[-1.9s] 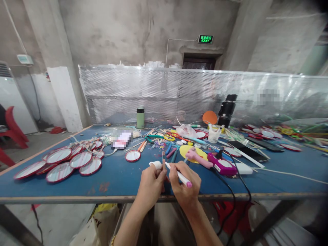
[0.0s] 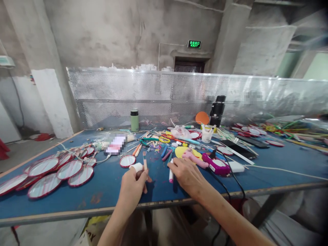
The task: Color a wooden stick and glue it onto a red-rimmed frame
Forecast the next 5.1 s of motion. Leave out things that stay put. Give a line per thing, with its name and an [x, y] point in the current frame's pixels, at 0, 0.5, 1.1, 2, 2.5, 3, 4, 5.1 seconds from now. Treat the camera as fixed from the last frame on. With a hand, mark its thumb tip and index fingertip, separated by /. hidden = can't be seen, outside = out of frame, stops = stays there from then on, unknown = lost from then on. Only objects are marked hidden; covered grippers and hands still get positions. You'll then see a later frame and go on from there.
white marker with pink end: [171, 172] [166, 162] [161, 151] stops
teal marker: [170, 157] [170, 157] [170, 157] [170, 157] [170, 157] [170, 157] [168, 161] [185, 158]
right hand: [174, 167]/[170, 168] [157, 151]/[157, 147] [170, 140]/[170, 143] [182, 149]/[182, 153] [174, 151]/[176, 156] [170, 152]/[172, 156] [169, 157]/[170, 160] [187, 154]/[185, 157]

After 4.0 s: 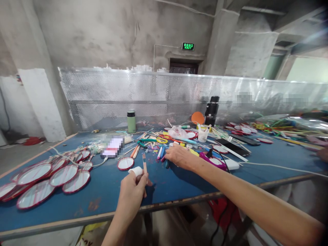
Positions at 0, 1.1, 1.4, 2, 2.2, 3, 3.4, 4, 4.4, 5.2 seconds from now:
teal marker: [168, 162] [186, 159] [183, 160] [162, 176] [163, 177] [159, 177] stops
right hand: [167, 158]/[168, 161] [186, 154]/[184, 158] [181, 156]/[175, 157] [157, 170]/[152, 171] [157, 171]/[152, 173] [154, 173]/[149, 174] stops

